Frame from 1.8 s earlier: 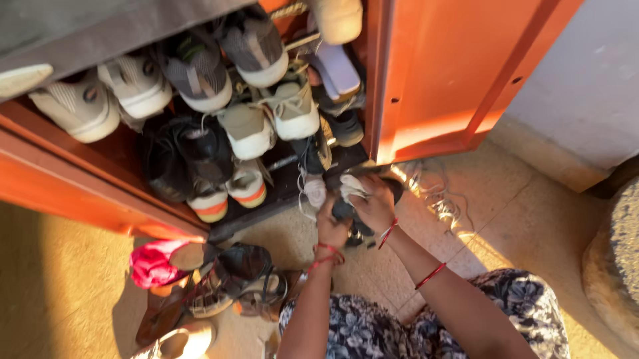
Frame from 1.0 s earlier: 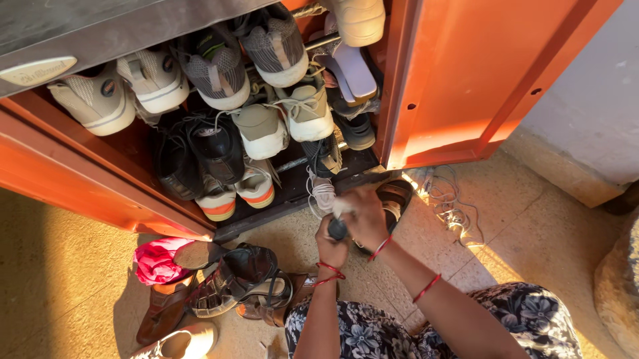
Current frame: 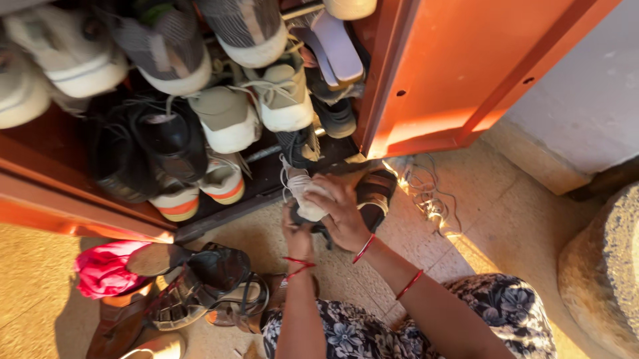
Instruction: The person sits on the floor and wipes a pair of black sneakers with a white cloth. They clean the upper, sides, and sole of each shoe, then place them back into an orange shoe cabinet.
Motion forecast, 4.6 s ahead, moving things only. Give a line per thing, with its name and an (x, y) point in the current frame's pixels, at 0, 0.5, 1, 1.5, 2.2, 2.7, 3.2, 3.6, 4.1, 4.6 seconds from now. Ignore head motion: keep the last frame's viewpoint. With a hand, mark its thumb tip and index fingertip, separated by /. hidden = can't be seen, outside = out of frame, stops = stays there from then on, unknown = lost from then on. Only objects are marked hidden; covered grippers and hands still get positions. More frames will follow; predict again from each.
black knit sneaker: (312, 214) (309, 203) (305, 203) (302, 193) (305, 199) (298, 199) (301, 204) (305, 194) (305, 189) (323, 197)
white cloth: (310, 199) (352, 190) (345, 195) (317, 199) (327, 201) (308, 185) (348, 192) (318, 199) (311, 193) (348, 193)
left hand: (314, 219)/(299, 199) (298, 216)/(284, 196) (295, 216)/(281, 197) (300, 210)/(288, 193) (309, 199)/(289, 197) (303, 198)/(289, 195) (295, 199)/(278, 196) (308, 205)/(294, 194) (321, 204)/(302, 188) (327, 204)/(314, 193)
right hand: (329, 212)/(313, 191) (363, 199)/(354, 175) (357, 207)/(340, 188) (323, 209)/(315, 196) (338, 212)/(325, 204) (325, 197)/(310, 185) (353, 198)/(347, 187) (326, 209)/(314, 197) (325, 205)/(313, 193) (356, 190)/(344, 181)

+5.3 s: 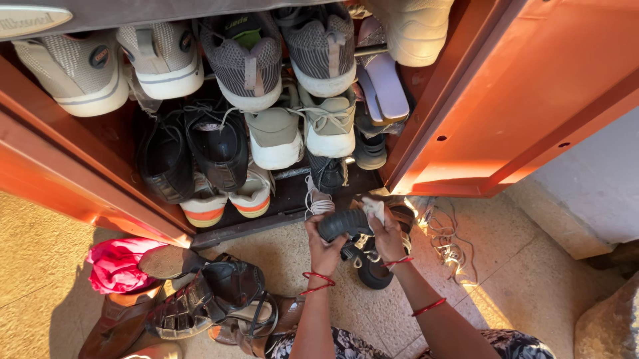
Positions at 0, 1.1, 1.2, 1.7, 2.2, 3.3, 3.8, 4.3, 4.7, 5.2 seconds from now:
black knit sneaker: (346, 225) (311, 229) (318, 225) (323, 224) (327, 224) (356, 216) (347, 234) (346, 226) (354, 214) (327, 217)
white cloth: (373, 210) (358, 228) (375, 214) (371, 212) (374, 206) (402, 204) (350, 222) (355, 213) (388, 202) (362, 215)
left hand: (345, 233)/(327, 217) (302, 228)/(281, 229) (301, 227)/(282, 225) (310, 222)/(290, 217) (309, 225)/(294, 220) (316, 219)/(307, 224) (362, 230)/(342, 209) (350, 233)/(342, 223) (343, 230)/(334, 216) (323, 232)/(317, 216)
right hand: (368, 212)/(365, 200) (368, 242)/(355, 228) (380, 229)/(369, 214) (377, 221)/(372, 203) (380, 214)/(378, 201) (414, 215)/(397, 195) (364, 222)/(354, 216) (349, 214)/(345, 206) (388, 188)/(380, 186) (361, 214)/(358, 199)

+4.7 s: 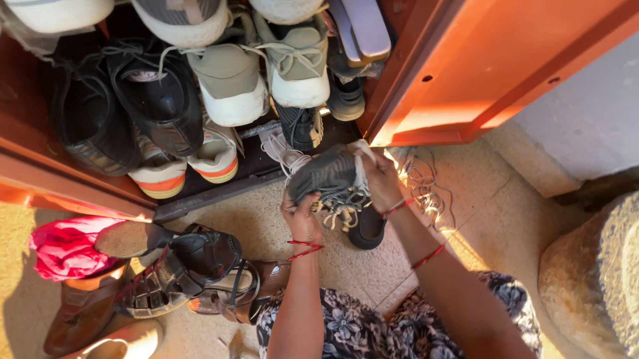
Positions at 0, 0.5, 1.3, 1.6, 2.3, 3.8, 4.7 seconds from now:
black knit sneaker: (327, 177) (299, 184) (275, 182) (282, 184) (301, 186) (329, 195) (339, 199)
white cloth: (362, 162) (335, 178) (297, 193) (365, 186) (357, 196) (364, 192) hidden
left hand: (316, 196)/(306, 181) (295, 200)/(288, 183) (276, 199)/(283, 185) (263, 197)/(269, 184) (272, 192)/(282, 181) (342, 203)/(332, 192) (351, 202)/(344, 198)
right hand: (362, 146)/(353, 145) (335, 177)/(330, 161) (316, 202)/(290, 190) (366, 195)/(363, 181) (356, 201)/(360, 192) (369, 196)/(367, 187) (360, 235)/(361, 232)

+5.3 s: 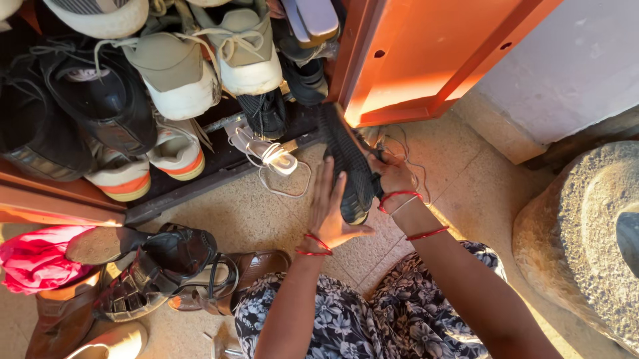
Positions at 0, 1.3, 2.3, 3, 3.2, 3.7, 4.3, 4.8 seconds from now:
black knit sneaker: (348, 165) (303, 156) (308, 166) (292, 177) (264, 169) (251, 158) (222, 133) (221, 133)
white cloth: hidden hidden (309, 205) (319, 191) (300, 181) stops
left hand: (374, 231)/(338, 171) (290, 172)/(286, 168) (275, 177)/(284, 181) (247, 199)/(260, 188) (227, 212)/(243, 194) (241, 219)/(256, 198) (237, 172)/(234, 173) (219, 177)/(218, 175)
right hand: (369, 154)/(364, 154) (303, 201)/(297, 176) (312, 213)/(305, 194) (324, 203)/(330, 188) (289, 210)/(292, 197) (261, 224)/(281, 187) (254, 168)/(254, 141) (253, 162)/(263, 152)

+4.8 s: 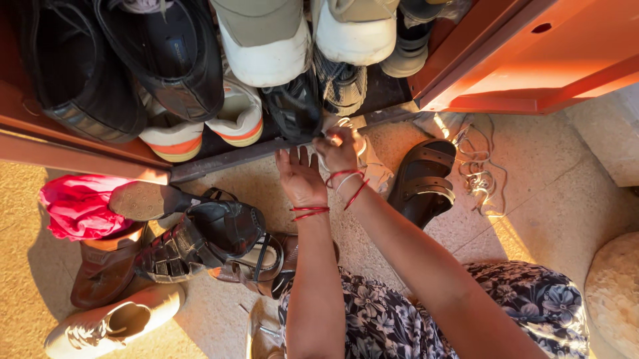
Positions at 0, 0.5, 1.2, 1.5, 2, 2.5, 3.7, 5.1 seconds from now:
white strappy sandal: (341, 135) (341, 135) (337, 132) (340, 127) (348, 136) (422, 178) (584, 286) outside
left hand: (282, 154)/(277, 147) (274, 147)/(285, 133) (279, 142)/(280, 130) (287, 140)/(279, 131) (324, 148)/(317, 141) (375, 177)/(369, 185) (380, 198)/(387, 184) (463, 232)/(459, 200)
right hand: (317, 140)/(330, 130) (320, 134)/(327, 118) (357, 126)/(367, 113) (349, 121)/(353, 105) (346, 161)/(343, 137) (398, 212)/(399, 191) (439, 204)/(403, 210) (499, 192)/(494, 184)

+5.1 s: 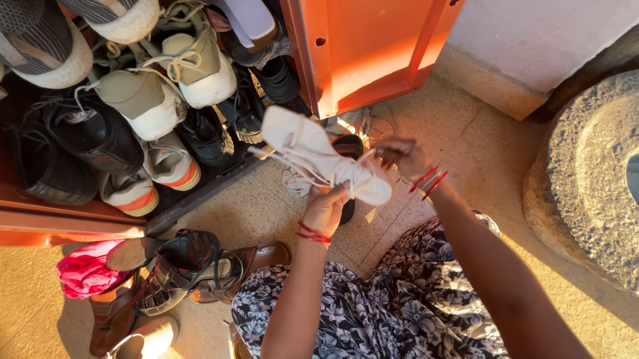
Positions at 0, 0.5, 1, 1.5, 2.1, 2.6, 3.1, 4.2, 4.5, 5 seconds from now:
white strappy sandal: (321, 157) (277, 163) (293, 157) (280, 172) (234, 158) (184, 141) (185, 141) (194, 143) stops
left hand: (346, 185)/(340, 164) (312, 176)/(300, 165) (315, 183)/(304, 176) (297, 194)/(296, 185) (262, 182)/(256, 173) (226, 180)/(219, 169) (199, 187)/(197, 175) (345, 188)/(330, 173) (341, 199)/(322, 178) (341, 199)/(323, 182)
right hand: (377, 149)/(372, 145) (340, 193)/(336, 187) (341, 187)/(335, 187) (330, 187)/(322, 183) (285, 193)/(283, 177) (228, 153)/(226, 150) (207, 142)/(208, 138) (371, 148)/(369, 145) (364, 152)/(365, 146) (339, 148)/(343, 143)

